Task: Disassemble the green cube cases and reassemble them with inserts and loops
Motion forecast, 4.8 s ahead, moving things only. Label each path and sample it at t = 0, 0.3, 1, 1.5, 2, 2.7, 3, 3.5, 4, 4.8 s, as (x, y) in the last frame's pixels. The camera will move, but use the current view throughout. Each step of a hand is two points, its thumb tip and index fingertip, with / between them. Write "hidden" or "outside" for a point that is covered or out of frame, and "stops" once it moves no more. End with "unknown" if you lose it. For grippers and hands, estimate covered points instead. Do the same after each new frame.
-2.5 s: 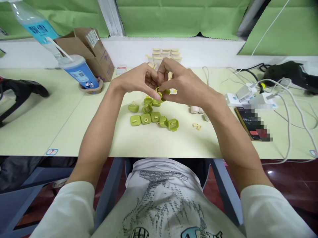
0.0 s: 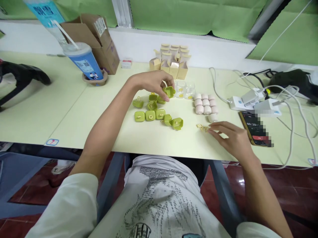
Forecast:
green cube case: (169, 92) (176, 96) (171, 100) stops
green cube case: (138, 103) (138, 103) (138, 103) (138, 103) (138, 103) (138, 103) (138, 103) (136, 95) (168, 100) (171, 102)
left hand: (168, 103)/(172, 93) (174, 107)/(182, 91) (148, 101)/(145, 96) (148, 102)/(146, 96) (150, 103)/(148, 96) (151, 102)/(149, 95) (151, 98)/(145, 93) (140, 103)/(139, 95) (168, 110)/(170, 95) (171, 111)/(170, 101)
right hand: (209, 129)/(206, 131) (186, 98)/(178, 97) (175, 102)/(170, 101) (173, 103)/(169, 101) (174, 103)/(170, 98) (175, 103)/(171, 105) (177, 101)/(171, 99) (185, 92)/(179, 92) (168, 101)/(165, 103) (169, 104)/(169, 105)

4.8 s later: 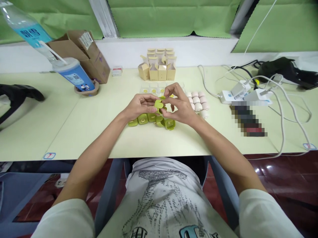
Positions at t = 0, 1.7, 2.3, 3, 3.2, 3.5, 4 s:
green cube case: (159, 104) hidden (170, 100) stops
green cube case: (143, 109) (143, 109) (143, 109) (143, 109) (142, 107) (154, 99) (159, 99)
left hand: (159, 113)/(159, 103) (136, 96)/(135, 95) (140, 99)/(139, 97) (144, 109)/(142, 105) (139, 106)/(141, 106) (154, 95)/(151, 95) (163, 111)/(159, 95)

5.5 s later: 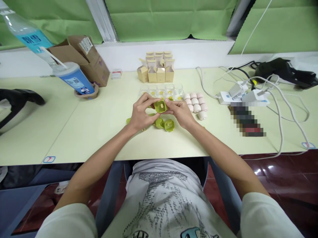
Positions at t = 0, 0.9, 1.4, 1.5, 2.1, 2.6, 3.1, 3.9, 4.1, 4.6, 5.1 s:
green cube case: (160, 106) (165, 106) (160, 106) (155, 103) (150, 103) (160, 104) (182, 98) (177, 101) stops
green cube case: (169, 125) (169, 125) (169, 125) (169, 125) (169, 125) (169, 125) (169, 125) (169, 125) (169, 125) (170, 126) (169, 109)
left hand: (160, 111)/(163, 100) (157, 112)/(165, 103) (157, 108)/(163, 100) (154, 107)/(163, 99) (153, 106)/(160, 98) (165, 111)/(159, 96) (137, 98)/(135, 94) (143, 106)/(139, 100) (144, 106)/(140, 100) (143, 96)/(142, 92) (168, 114)/(163, 109)
right hand: (164, 98)/(162, 109) (155, 109)/(161, 107) (158, 109)/(162, 102) (158, 106)/(163, 103) (206, 124)/(209, 123) (162, 113)/(166, 114) (183, 97)/(184, 101) (182, 104)/(180, 103) (179, 101)/(179, 101) (173, 132)/(169, 124) (171, 124)/(174, 110)

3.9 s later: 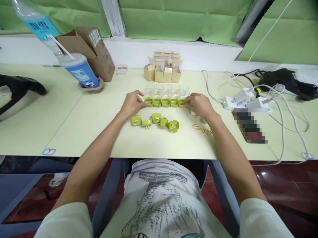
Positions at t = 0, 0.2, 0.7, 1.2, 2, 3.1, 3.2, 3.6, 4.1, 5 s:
green cube case: (173, 126) (173, 126) (175, 127) (180, 110) (180, 114) (178, 113) (177, 113) (179, 117) (164, 104) (181, 114)
left hand: (148, 104)/(144, 98) (149, 104)/(145, 98) (150, 95)/(149, 90) (178, 115)/(172, 109) (179, 111)/(172, 111) (178, 122)/(168, 114) (177, 120)/(167, 113) (185, 135)/(184, 110) (167, 113)/(167, 99) (163, 126)/(166, 124)
right hand: (186, 105)/(185, 104) (184, 103)/(184, 102) (177, 133)/(173, 124) (182, 125)/(184, 111) (181, 128)/(180, 107) (171, 126)/(170, 117) (179, 122)/(172, 118) (172, 121)/(176, 119) (207, 133)/(204, 136) (182, 115)/(181, 117)

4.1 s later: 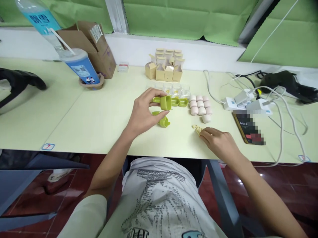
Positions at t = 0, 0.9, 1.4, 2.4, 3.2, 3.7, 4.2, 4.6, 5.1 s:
green cube case: (165, 102) (181, 113) (183, 108) hidden hidden (185, 108) stops
green cube case: (164, 122) (164, 122) (168, 120) (180, 114) (178, 113) (182, 118) (178, 109) (171, 102) (174, 118)
left hand: (168, 111)/(169, 97) (163, 125)/(166, 123) (163, 122)/(165, 126) (182, 125)/(184, 107) (183, 124)/(182, 107) (184, 128)/(186, 108) (182, 118)/(179, 101) (177, 108)/(171, 95) (172, 123)/(180, 108)
right hand: (206, 133)/(204, 137) (183, 115)/(182, 116) (183, 111)/(181, 112) (185, 114)/(188, 117) (184, 120)/(186, 120) (186, 120)/(177, 107) (183, 105)/(176, 107) (196, 122)/(199, 119) (201, 131)/(191, 129)

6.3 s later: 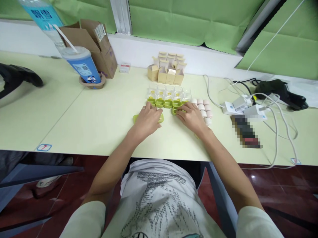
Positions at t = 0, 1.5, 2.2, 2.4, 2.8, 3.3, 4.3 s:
green cube case: (160, 118) (185, 118) (176, 113) (174, 115) (173, 119) (166, 111) hidden
green cube case: hidden hidden hidden hidden hidden (148, 122) (178, 112)
left hand: (158, 124)/(161, 116) (185, 131)/(187, 112) (175, 122)/(179, 107) (172, 122)/(176, 110) (173, 126)/(175, 115) (149, 124)/(151, 111) (180, 123)/(168, 106)
right hand: (177, 112)/(174, 115) (180, 121)/(181, 120) (210, 133)/(211, 134) (211, 136)/(210, 138) (180, 128)/(176, 124) (169, 113)/(167, 118) (183, 116)/(181, 116)

